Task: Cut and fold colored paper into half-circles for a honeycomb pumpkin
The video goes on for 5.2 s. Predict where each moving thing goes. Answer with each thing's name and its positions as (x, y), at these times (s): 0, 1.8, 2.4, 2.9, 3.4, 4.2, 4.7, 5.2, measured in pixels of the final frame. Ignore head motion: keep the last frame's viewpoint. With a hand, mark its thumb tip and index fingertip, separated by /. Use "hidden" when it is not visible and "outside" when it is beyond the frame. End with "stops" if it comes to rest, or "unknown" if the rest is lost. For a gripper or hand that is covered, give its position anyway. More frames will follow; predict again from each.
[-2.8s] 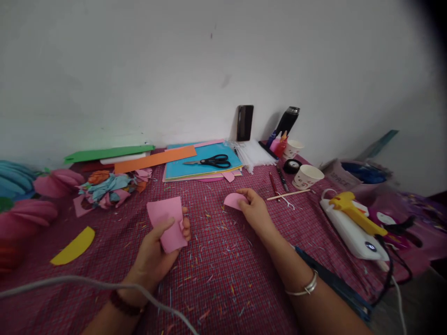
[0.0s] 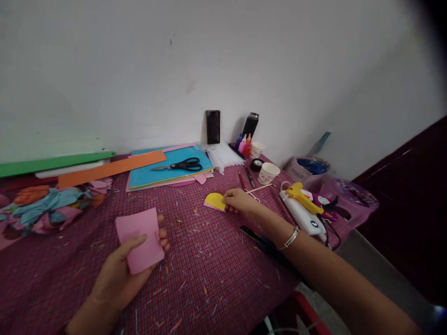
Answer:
stack of pink paper rectangles: (140, 238) (150, 260) (158, 255) (156, 253) (120, 241) (157, 255) (163, 260) (159, 254)
left hand: (153, 236)/(159, 219) (167, 261)/(173, 252) (170, 262)/(173, 255) (168, 262)/(178, 235) (129, 233)/(145, 214) (170, 277)/(186, 238) (169, 271)/(184, 261) (165, 267)/(180, 256)
right hand: (224, 202)/(223, 205) (165, 249)/(150, 226) (170, 246)/(160, 231) (177, 238)/(175, 244) (191, 217)/(190, 219) (170, 256)/(155, 231) (182, 227)/(187, 237) (200, 312)/(206, 312)

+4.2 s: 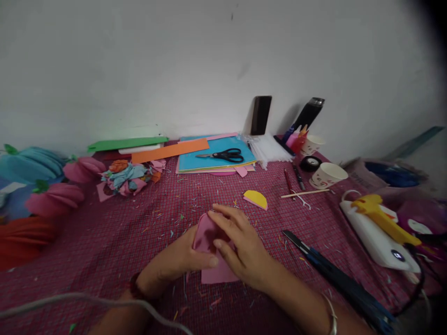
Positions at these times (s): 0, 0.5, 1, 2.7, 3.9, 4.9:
stack of pink paper rectangles: (207, 237) (211, 243) (206, 236) (185, 210) (194, 223) (172, 207)
left hand: (221, 262)/(232, 229) (218, 255)/(229, 250) (212, 249)/(225, 244) (198, 218)/(203, 214) (201, 237)/(211, 229) (186, 217)/(197, 211)
right hand: (217, 241)/(206, 215) (228, 216)/(232, 227) (269, 317)/(262, 312) (226, 214)/(233, 218) (220, 217)/(222, 217) (223, 214)/(227, 215)

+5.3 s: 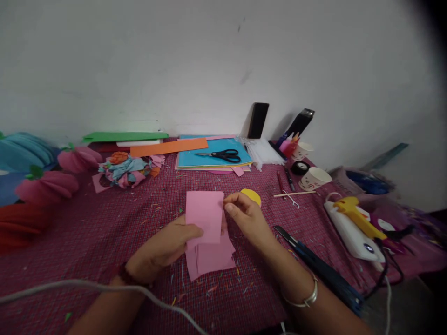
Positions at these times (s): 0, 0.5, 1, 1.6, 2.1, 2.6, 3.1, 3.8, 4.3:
stack of pink paper rectangles: (204, 217) (210, 224) (176, 195) (212, 224) (178, 195) (214, 225) (182, 197) (216, 222) (212, 251)
left hand: (208, 234)/(218, 224) (217, 232)/(222, 227) (188, 197)/(196, 192) (218, 227)/(225, 226) (186, 192)/(193, 194) (219, 222)/(221, 227) (186, 191)/(194, 195) (214, 214)/(216, 222) (197, 208)/(189, 214)
right hand: (225, 204)/(226, 207) (227, 204)/(229, 212) (222, 212)/(223, 214) (226, 203)/(232, 213) (223, 208)/(222, 209) (225, 202)/(232, 212) (227, 204)/(229, 208) (226, 203)/(230, 213) (235, 201)/(232, 200)

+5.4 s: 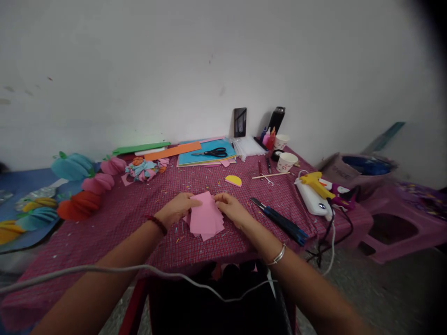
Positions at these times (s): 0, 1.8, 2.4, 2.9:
stack of pink paper rectangles: (205, 216) (208, 205) (199, 205) (210, 205)
right hand: (215, 205)/(214, 200) (209, 200)/(209, 194) (204, 199)/(208, 188) (215, 209)/(214, 199)

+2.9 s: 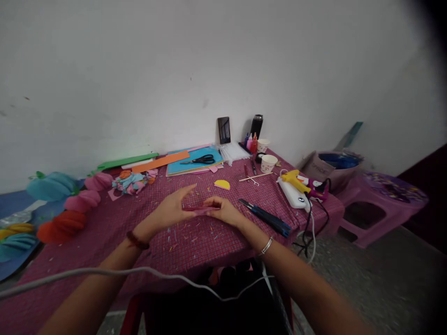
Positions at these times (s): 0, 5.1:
yellow paper half-circle: (222, 184) (219, 176)
right hand: (206, 213)/(205, 205) (220, 188)/(219, 184)

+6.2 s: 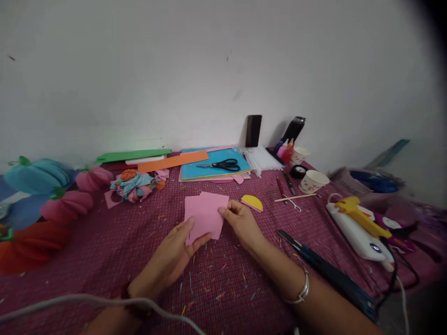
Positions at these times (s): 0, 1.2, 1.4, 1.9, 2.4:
stack of pink paper rectangles: (205, 217) (201, 223) stops
left hand: (196, 219)/(200, 220) (194, 223)/(202, 223) (196, 232)/(199, 230) (190, 226)/(186, 205) (196, 228)/(197, 224)
right hand: (218, 210)/(223, 214) (208, 212)/(216, 220) (209, 218)/(213, 214) (208, 224)/(206, 218) (212, 223)/(207, 216)

